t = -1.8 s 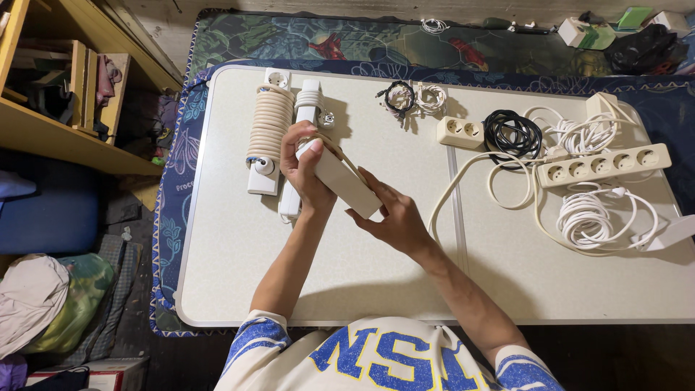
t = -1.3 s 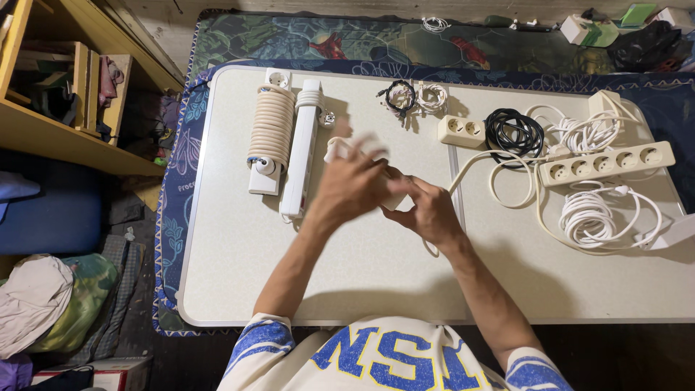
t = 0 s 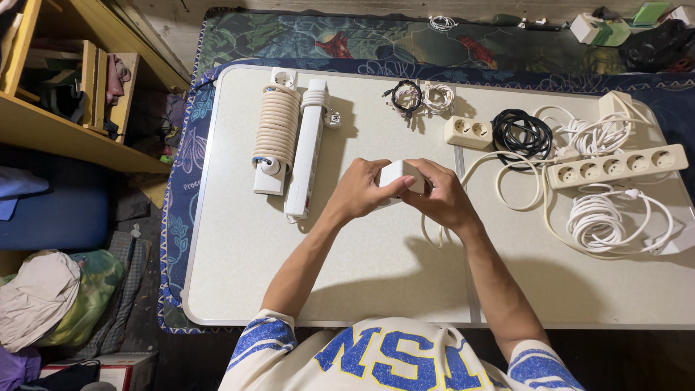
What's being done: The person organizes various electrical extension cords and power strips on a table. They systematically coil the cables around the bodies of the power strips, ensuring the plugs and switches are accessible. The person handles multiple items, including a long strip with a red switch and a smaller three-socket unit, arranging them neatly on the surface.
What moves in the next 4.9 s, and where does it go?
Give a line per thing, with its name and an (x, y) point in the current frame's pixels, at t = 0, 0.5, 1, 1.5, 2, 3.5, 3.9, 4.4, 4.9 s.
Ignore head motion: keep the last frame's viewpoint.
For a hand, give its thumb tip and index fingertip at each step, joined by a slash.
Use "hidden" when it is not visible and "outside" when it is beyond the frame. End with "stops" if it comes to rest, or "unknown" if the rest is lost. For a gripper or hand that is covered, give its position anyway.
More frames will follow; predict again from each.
white power strip with red switch and cream cord: (397, 182) (401, 182) (399, 181) (366, 165) (372, 153) (396, 151) (393, 172) (400, 171) (404, 149)
left hand: (410, 182)/(395, 186) (415, 185)/(401, 185) (413, 183)/(398, 185) (366, 142)/(374, 154) (377, 144)/(365, 159) (368, 141)/(376, 115) (378, 205)/(371, 139) (415, 216)/(408, 143) (365, 135)/(378, 124)
right hand: (399, 192)/(403, 168) (405, 189)/(406, 170) (395, 210)/(403, 169) (397, 193)/(397, 158) (404, 202)/(396, 192) (406, 171)/(401, 145) (416, 171)/(413, 154) (424, 179)/(422, 157) (386, 168)/(389, 140)

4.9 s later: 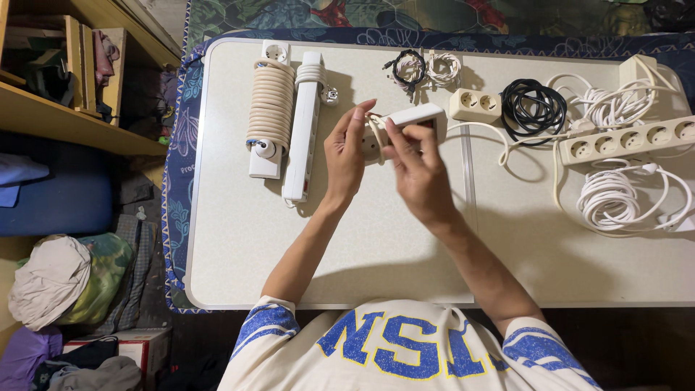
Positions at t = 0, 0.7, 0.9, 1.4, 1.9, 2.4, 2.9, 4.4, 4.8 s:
white power strip with red switch and cream cord: (400, 130) (405, 120) (395, 113) (402, 114) (399, 110) (398, 108) (401, 109) (404, 142) (394, 133)
left hand: (358, 116)/(372, 103) (354, 114)/(372, 120) (339, 118)/(372, 111) (355, 128)/(380, 119) (356, 120)/(368, 117) (370, 128)/(371, 114) (372, 127)/(374, 119) (405, 168)/(401, 119) (393, 146)/(380, 112)
right hand: (381, 151)/(384, 122) (384, 157)/(391, 127) (366, 169)/(404, 119) (379, 164)/(411, 124) (383, 167)/(402, 129) (386, 166)/(410, 124) (392, 165)/(413, 123) (401, 155)/(425, 112) (398, 156)/(395, 127)

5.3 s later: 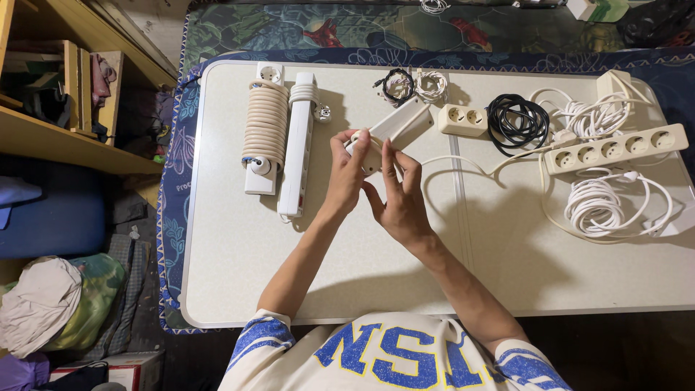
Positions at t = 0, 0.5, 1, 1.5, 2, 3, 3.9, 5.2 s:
white power strip with red switch and cream cord: (391, 133) (401, 131) (394, 156) (388, 181) (385, 160) (392, 129) (394, 123) (395, 122)
left hand: (360, 136)/(359, 134) (367, 134)/(378, 123) (397, 190)/(387, 128) (387, 224)/(396, 137) (402, 173)/(394, 130) (384, 148)/(380, 117) (356, 134)/(364, 115) (381, 152)/(376, 127)
right hand: (367, 186)/(387, 144) (381, 173)/(395, 143) (412, 165)/(415, 125) (405, 187)/(404, 140) (399, 168)/(396, 137) (391, 170)/(397, 126) (368, 163)/(405, 122) (392, 158)/(412, 125)

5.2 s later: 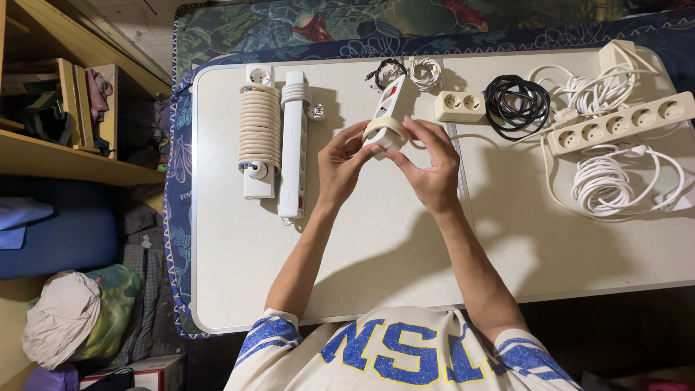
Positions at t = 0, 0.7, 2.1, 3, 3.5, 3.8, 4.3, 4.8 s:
white power strip with red switch and cream cord: (389, 117) (376, 154) (404, 115) (409, 131) (400, 124) (398, 127) (402, 154) (376, 146)
left hand: (376, 148)/(370, 123) (386, 168)/(379, 128) (395, 171)/(387, 125) (374, 148)/(386, 126) (377, 158)/(377, 121) (356, 136)/(370, 117) (394, 167)/(375, 123) (391, 175)/(365, 117)
right hand: (388, 155)/(406, 120) (375, 158)/(389, 124) (379, 170)/(387, 139) (370, 174)/(387, 140) (361, 184)/(385, 138) (363, 171)/(385, 136) (416, 142)/(411, 130) (409, 148)/(391, 135)

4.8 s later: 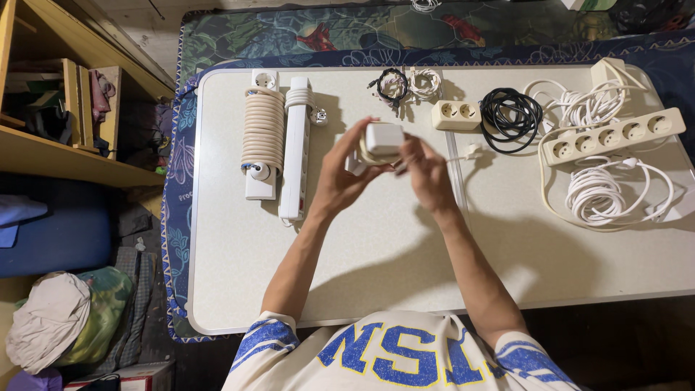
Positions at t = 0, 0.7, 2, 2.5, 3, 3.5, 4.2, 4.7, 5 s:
white power strip with red switch and cream cord: (378, 147) (378, 155) (399, 154) (390, 142) (391, 140) (381, 128) (394, 148) (402, 170) (395, 164)
left hand: (392, 175)/(368, 118) (393, 171)/(353, 140) (394, 180)/(375, 138) (390, 167)/(366, 132) (380, 167)/(372, 131) (354, 141)/(351, 125) (364, 159)/(384, 139) (403, 195)/(389, 124) (406, 189)/(393, 130)
right hand: (409, 149)/(392, 137) (398, 156)/(397, 136) (390, 163)/(384, 142) (389, 162)/(382, 142) (389, 160)/(382, 142) (372, 165)/(366, 138) (389, 156)/(406, 128) (431, 138)/(407, 147) (431, 129)/(402, 140)

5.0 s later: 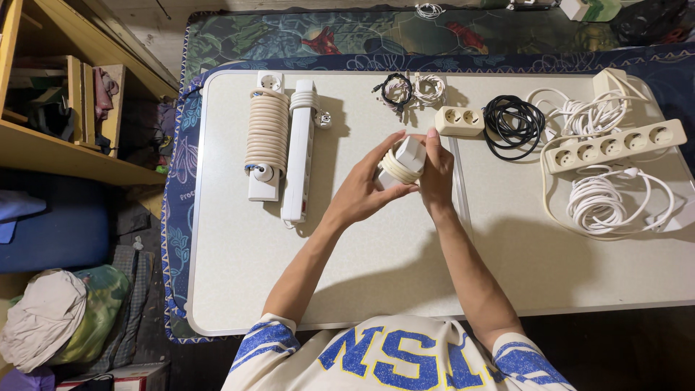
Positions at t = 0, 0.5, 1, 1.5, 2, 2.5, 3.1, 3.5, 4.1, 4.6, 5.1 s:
white power strip with red switch and cream cord: (400, 167) (377, 142) (364, 138) (391, 156) (391, 160) (400, 202) (407, 212) (398, 217) (395, 193) (393, 184) (393, 182)
left hand: (411, 192)/(399, 133) (390, 165)/(368, 115) (383, 160)/(344, 109) (397, 169)/(384, 130) (394, 166)/(370, 148) (399, 178)/(400, 186) (414, 219)/(403, 209) (404, 200)/(404, 211) (391, 206)/(402, 186) (381, 176)/(400, 176) (389, 178)/(405, 181)
right hand: (435, 134)/(407, 143) (391, 172)/(389, 166) (394, 189)/(390, 176) (413, 181)/(409, 169) (406, 189)/(402, 179) (400, 208)/(404, 191) (409, 194)/(407, 186) (410, 187)/(404, 180) (404, 174)/(396, 164) (418, 168)/(406, 156) (407, 191)/(406, 156)

